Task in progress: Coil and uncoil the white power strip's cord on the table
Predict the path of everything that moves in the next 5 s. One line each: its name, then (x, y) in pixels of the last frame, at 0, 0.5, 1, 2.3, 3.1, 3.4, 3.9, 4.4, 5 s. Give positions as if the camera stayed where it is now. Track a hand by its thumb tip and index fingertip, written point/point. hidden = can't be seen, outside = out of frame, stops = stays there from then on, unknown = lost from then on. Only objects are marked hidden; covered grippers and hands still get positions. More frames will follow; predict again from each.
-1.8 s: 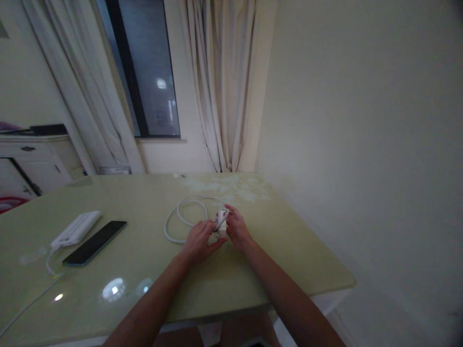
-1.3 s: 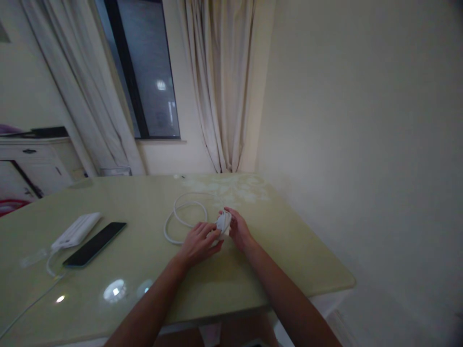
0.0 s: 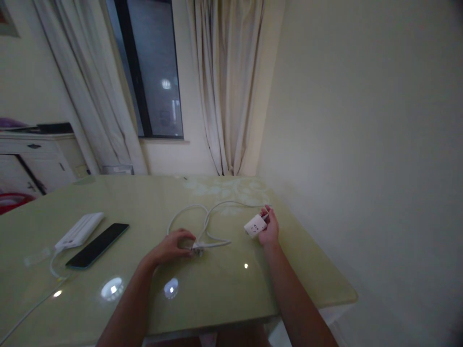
white power strip with cord: (255, 227) (271, 205) (212, 153) (302, 257) (321, 208) (331, 210) (337, 219) (325, 184) (304, 191)
left hand: (194, 250)/(194, 241) (148, 196)/(152, 196) (150, 166)/(146, 164) (149, 272)/(158, 266) (195, 225)/(200, 215) (195, 219)/(204, 208) (204, 212)/(201, 203) (174, 200)/(171, 204) unknown
right hand: (269, 208)/(267, 207) (276, 186)/(274, 187) (274, 132)/(271, 131) (273, 236)/(273, 240) (345, 160)/(333, 163) (352, 163)/(339, 163) (361, 171)/(348, 169) (351, 171)/(346, 166) unknown

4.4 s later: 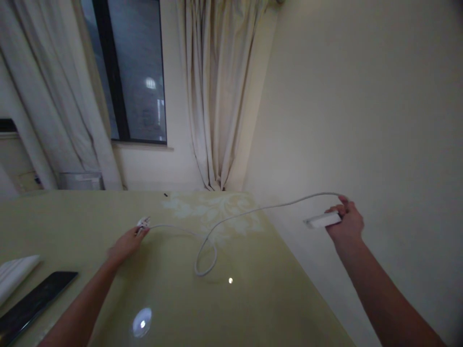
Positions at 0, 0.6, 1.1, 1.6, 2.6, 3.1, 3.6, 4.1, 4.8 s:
white power strip with cord: (323, 221) (302, 228) (284, 235) (234, 313) (238, 248) (189, 254) (183, 263) (177, 258) (213, 296)

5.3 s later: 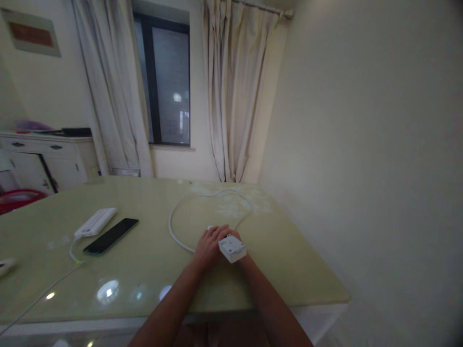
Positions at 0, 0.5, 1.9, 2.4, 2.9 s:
white power strip with cord: (232, 249) (219, 241) (105, 195) (76, 184) (161, 207)
left hand: (224, 242)/(230, 230) (219, 236)/(220, 227) (129, 199)/(137, 209) unknown

